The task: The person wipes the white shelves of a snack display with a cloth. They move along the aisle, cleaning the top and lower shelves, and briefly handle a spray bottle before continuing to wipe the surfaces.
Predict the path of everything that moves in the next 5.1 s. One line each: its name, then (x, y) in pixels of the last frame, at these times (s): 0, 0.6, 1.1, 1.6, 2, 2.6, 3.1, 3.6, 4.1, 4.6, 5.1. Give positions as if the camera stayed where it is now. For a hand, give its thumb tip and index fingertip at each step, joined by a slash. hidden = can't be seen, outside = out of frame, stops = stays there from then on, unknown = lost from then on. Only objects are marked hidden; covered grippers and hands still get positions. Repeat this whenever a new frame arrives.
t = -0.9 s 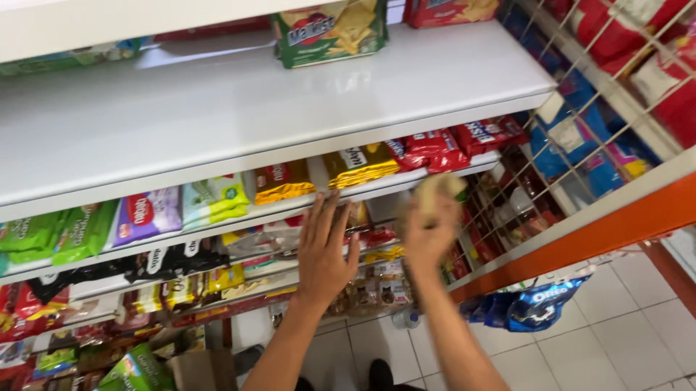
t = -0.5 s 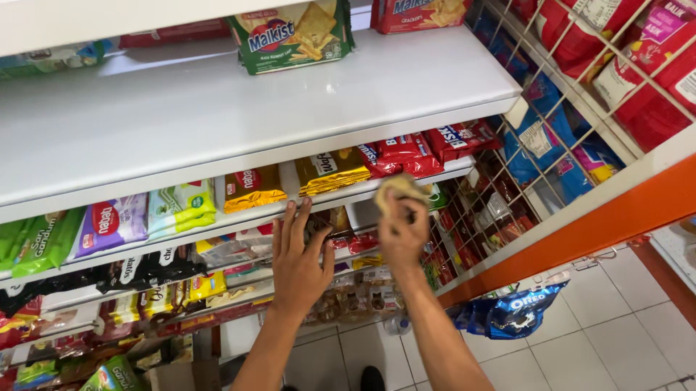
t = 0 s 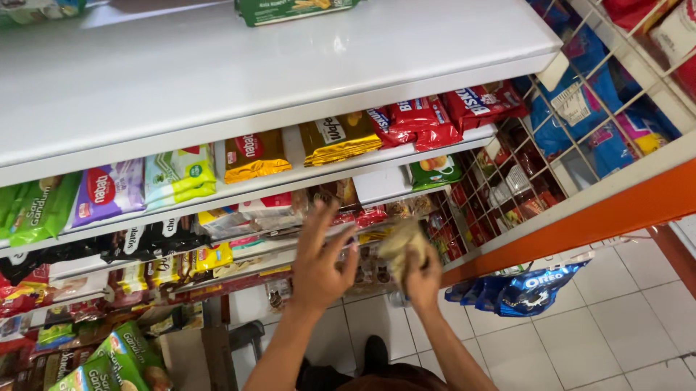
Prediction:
beige cleaning cloth: (402, 244) (396, 224) (374, 226) (341, 321) (316, 323) (435, 208) (417, 224) (365, 238) (323, 242) (238, 258) (163, 273)
left hand: (356, 246)/(357, 225) (357, 258)/(353, 227) (350, 264)/(346, 231) (333, 328)/(329, 312) (310, 318)/(304, 306) (367, 250)/(360, 219) (363, 248)/(359, 230) (356, 252)/(355, 246) (281, 270)/(276, 250) (217, 287)/(216, 267) (150, 297)/(155, 279)
right hand: (411, 248)/(411, 239) (400, 223)/(404, 215) (368, 228)/(374, 213) (346, 318)/(341, 313) (330, 317)/(326, 304) (429, 218)/(446, 198) (416, 239)/(423, 221) (369, 254)/(369, 234) (316, 243)/(320, 233) (232, 261)/(244, 244) (158, 287)/(166, 266)

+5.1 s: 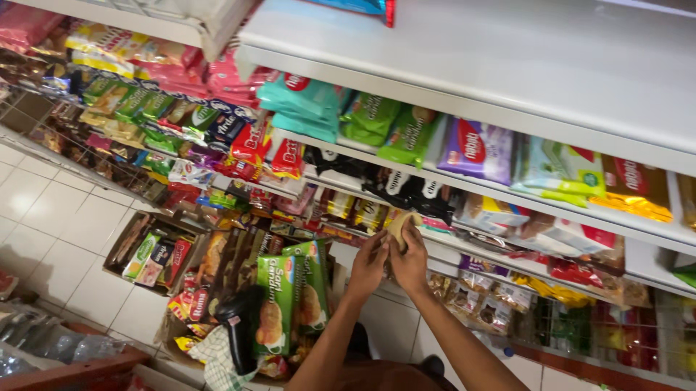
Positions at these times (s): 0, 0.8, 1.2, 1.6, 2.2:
beige cleaning cloth: (399, 226) (318, 195) (407, 286) (439, 367) outside
left hand: (387, 242)/(387, 227) (321, 213)/(322, 203) (395, 290)/(394, 299) (423, 350)/(426, 346) outside
right hand: (391, 236)/(401, 221) (322, 217)/(318, 189) (418, 293)/(410, 282) (451, 372)/(453, 352) outside/(442, 370)

